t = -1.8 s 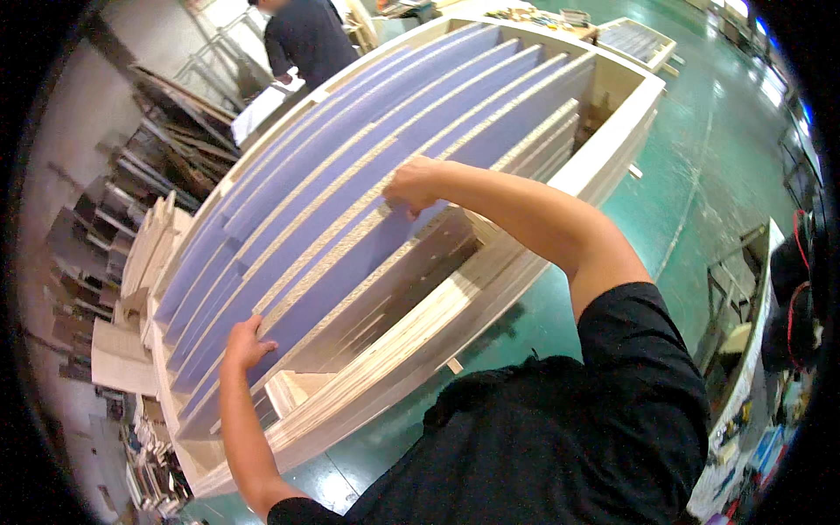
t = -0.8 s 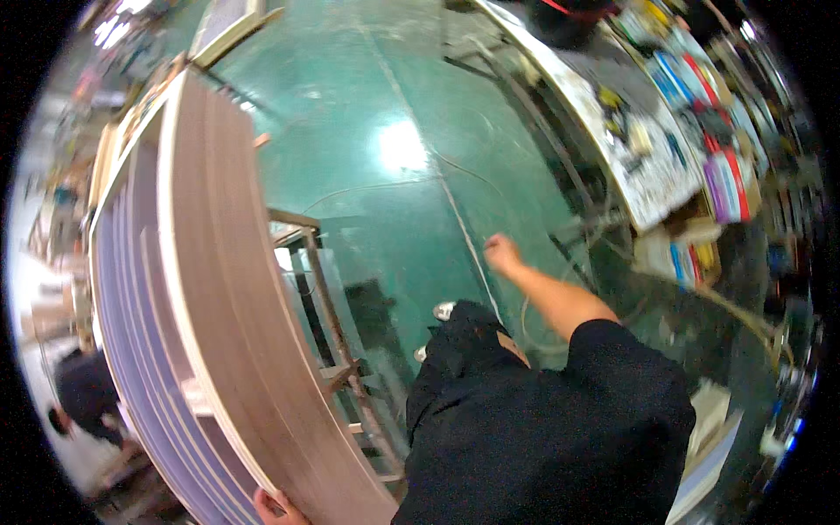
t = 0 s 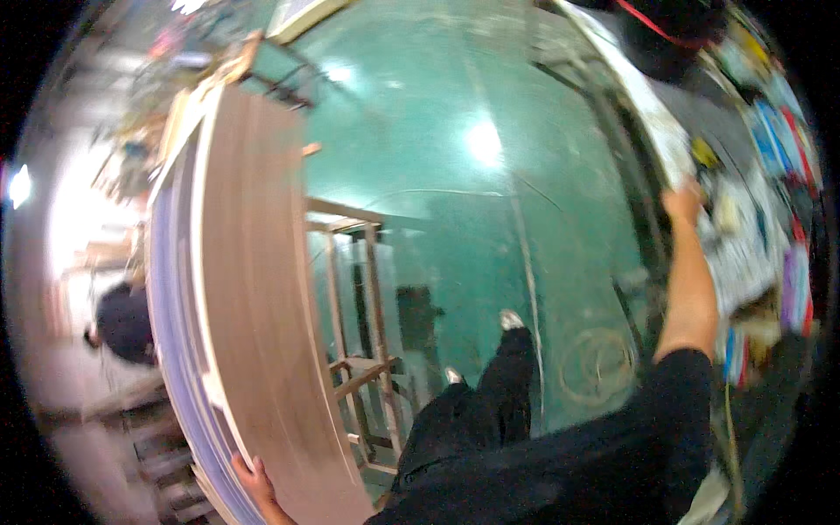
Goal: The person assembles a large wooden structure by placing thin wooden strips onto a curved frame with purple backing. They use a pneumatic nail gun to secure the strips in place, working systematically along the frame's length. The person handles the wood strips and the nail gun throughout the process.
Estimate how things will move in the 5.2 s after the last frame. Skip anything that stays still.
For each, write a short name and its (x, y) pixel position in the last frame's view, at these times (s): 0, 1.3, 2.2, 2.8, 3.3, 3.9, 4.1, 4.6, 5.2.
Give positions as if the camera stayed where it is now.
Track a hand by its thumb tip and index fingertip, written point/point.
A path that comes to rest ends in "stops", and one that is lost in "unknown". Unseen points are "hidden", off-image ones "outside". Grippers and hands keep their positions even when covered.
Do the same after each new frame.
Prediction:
yellow pneumatic nail gun: (706, 160) (529, 274) (197, 490) outside outside outside (250, 522) (199, 437) (176, 387)
left hand: (256, 457)/(240, 451) (272, 458)/(235, 448) outside/(268, 520) outside/(289, 523) outside/(288, 523) outside outside/(290, 524) outside (233, 410)/(223, 396)
right hand: (670, 191)/(687, 176) (533, 274)/(537, 278) (199, 490)/(202, 470) outside/(260, 522) outside/(259, 514) (257, 523)/(257, 513) (254, 516)/(254, 509) (199, 424)/(194, 423) (179, 370)/(183, 370)

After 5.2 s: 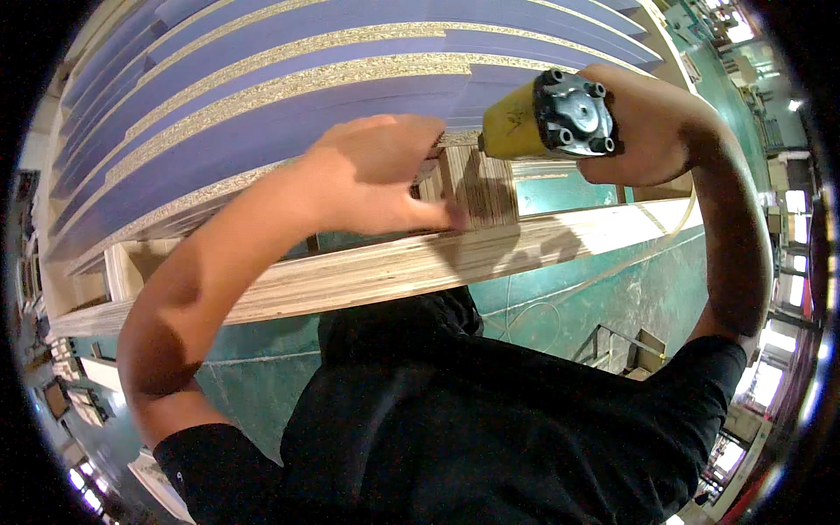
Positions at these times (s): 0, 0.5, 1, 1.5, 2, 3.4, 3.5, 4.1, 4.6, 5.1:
yellow pneumatic nail gun: (545, 118) (535, 110) (539, 114) (539, 113) (559, 119) (543, 340) (500, 364) (408, 410) (412, 389) (330, 358)
left hand: (447, 220)/(436, 144) (468, 192)/(429, 149) (467, 189)/(448, 146) (477, 189)/(438, 150) (462, 188)/(431, 146) (431, 174)/(441, 138) (439, 171)/(452, 135) outside outside (134, 520)/(126, 516)
right hand: (585, 167)/(549, 121) (578, 166)/(541, 102) (578, 157)/(537, 110) (583, 159)/(535, 104) (598, 178)/(559, 119) (536, 365)/(547, 342) (489, 368)/(493, 365) (396, 415)/(401, 414) (400, 389)/(405, 384) (308, 356)/(314, 352)

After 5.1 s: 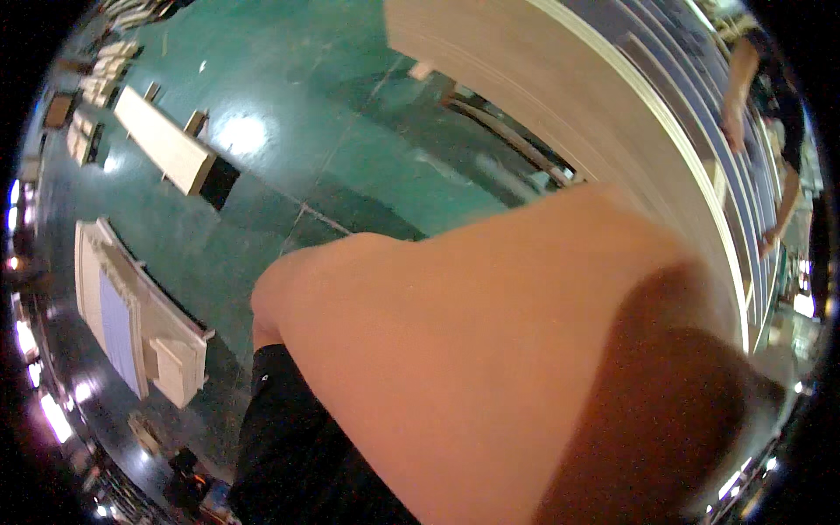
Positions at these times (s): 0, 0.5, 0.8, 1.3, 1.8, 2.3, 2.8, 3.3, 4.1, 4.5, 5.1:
yellow pneumatic nail gun: (527, 311) (498, 230) (473, 214) (374, 200) (352, 163) (341, 150) (323, 66) outside outside outside outside
left hand: (618, 488)/(658, 470) (493, 10)/outside outside outside outside outside outside outside outside outside outside
right hand: (515, 296)/(517, 296) (480, 240)/(484, 243) (461, 211)/(463, 216) (356, 201)/(355, 203) (337, 163)/(337, 166) (346, 142)/(344, 144) (309, 56)/(338, 79) outside outside outside outside

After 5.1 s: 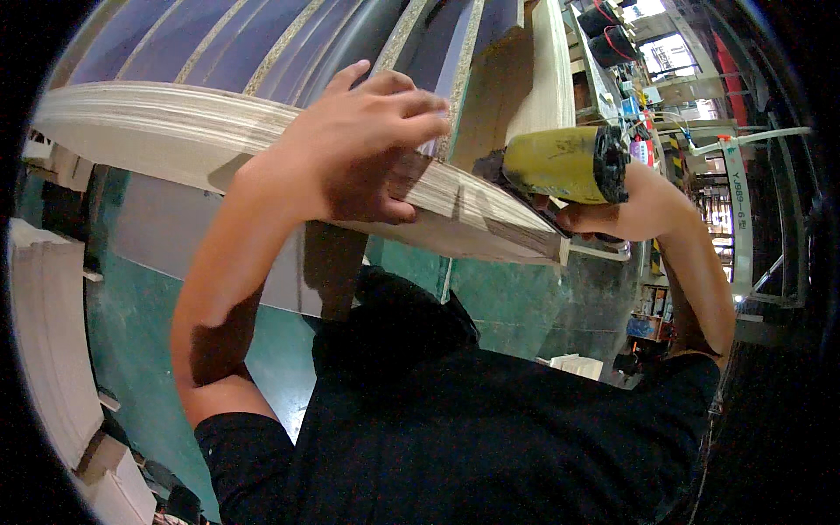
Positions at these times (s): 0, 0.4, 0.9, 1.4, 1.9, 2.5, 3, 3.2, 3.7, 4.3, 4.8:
yellow pneumatic nail gun: (562, 168) (519, 124) (437, 90) (440, 89) (449, 89) (453, 97) (545, 238) (520, 254) (496, 269) (511, 260) (512, 262)
left hand: (389, 202)/(444, 120) (336, 182)/(380, 100) (352, 183)/(373, 110) (351, 183)/(371, 109) (344, 184)/(368, 110) (349, 183)/(390, 102) (418, 174)/(404, 167) (407, 116)/(382, 128) (396, 133)/(371, 134) (264, 66)/(256, 37) (257, 75)/(248, 42)
right hand: (565, 227)/(536, 181) (518, 197)/(501, 162) (450, 160)/(427, 133) (444, 157)/(429, 131) (456, 158)/(446, 134) (457, 168)/(434, 132) (557, 274)/(544, 224) (544, 280)/(537, 236) (526, 292)/(521, 251) (539, 289)/(536, 240) (541, 292)/(536, 242)

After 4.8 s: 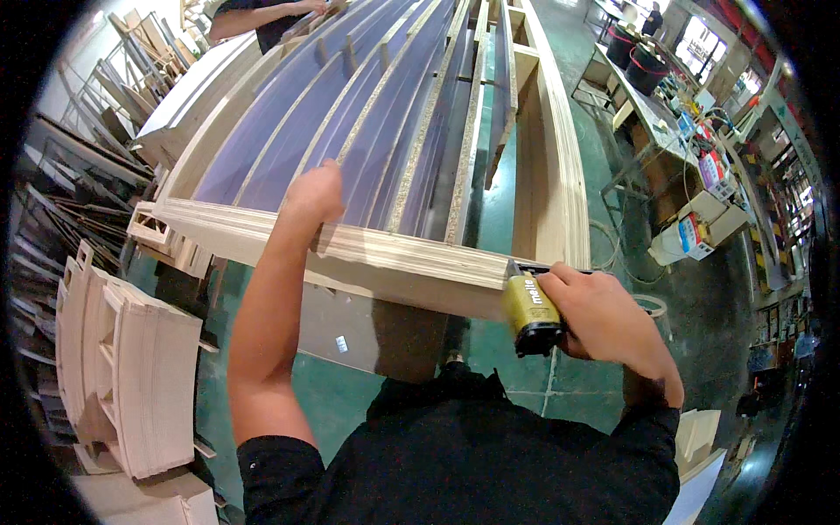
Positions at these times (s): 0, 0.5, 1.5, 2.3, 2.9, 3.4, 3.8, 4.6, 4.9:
yellow pneumatic nail gun: (532, 310) (476, 255) (354, 180) (352, 184) (461, 273) (481, 388) (490, 389) (467, 377) (418, 370)
left hand: (337, 200)/(325, 177) (322, 258)/(328, 189) (325, 260)/(345, 191) (327, 252)/(345, 189) (206, 209)/(257, 177) (261, 266)/(316, 235) (321, 291)/(359, 294) (376, 329)/(361, 326) (320, 318)/(309, 314)
right hand: (566, 332)/(548, 289) (496, 305)/(477, 254) (372, 219)/(359, 203) (365, 222)/(363, 209) (466, 318)/(447, 247) (485, 419)/(462, 383) (505, 412)/(478, 389) (467, 401)/(463, 381) (413, 397)/(413, 371)

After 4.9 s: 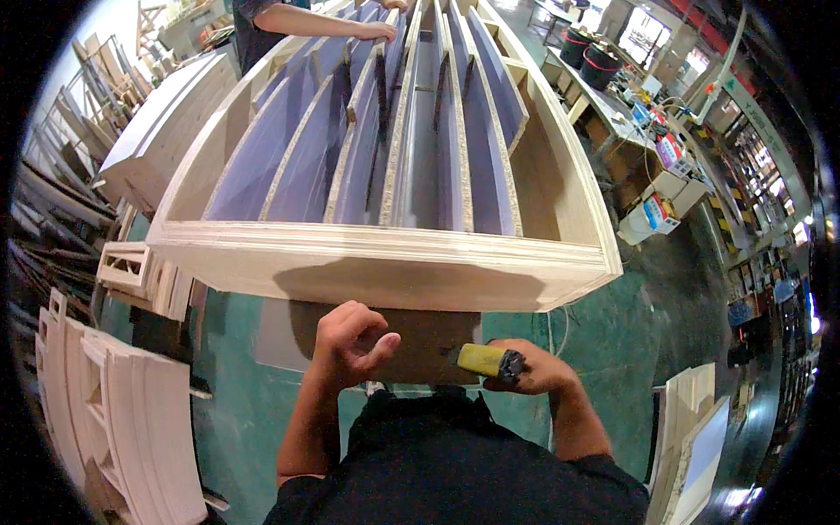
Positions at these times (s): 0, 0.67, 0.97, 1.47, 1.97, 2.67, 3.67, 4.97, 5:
yellow pneumatic nail gun: (487, 362) (575, 285) (579, 280) (562, 303) (563, 302) (577, 292) (349, 182) stops
left hand: (395, 331)/(379, 329) (362, 270)/(355, 267) (356, 272)/(352, 274) (362, 270)/(353, 273) (363, 270)/(357, 273) (306, 265)/(321, 202) (324, 264)/(329, 214) stops
right hand: (489, 388)/(482, 365) (555, 299)/(561, 274) (559, 293)/(564, 270) (534, 310)/(547, 290) (539, 309)/(549, 291) (553, 303)/(559, 286) (368, 213)/(356, 200) stops

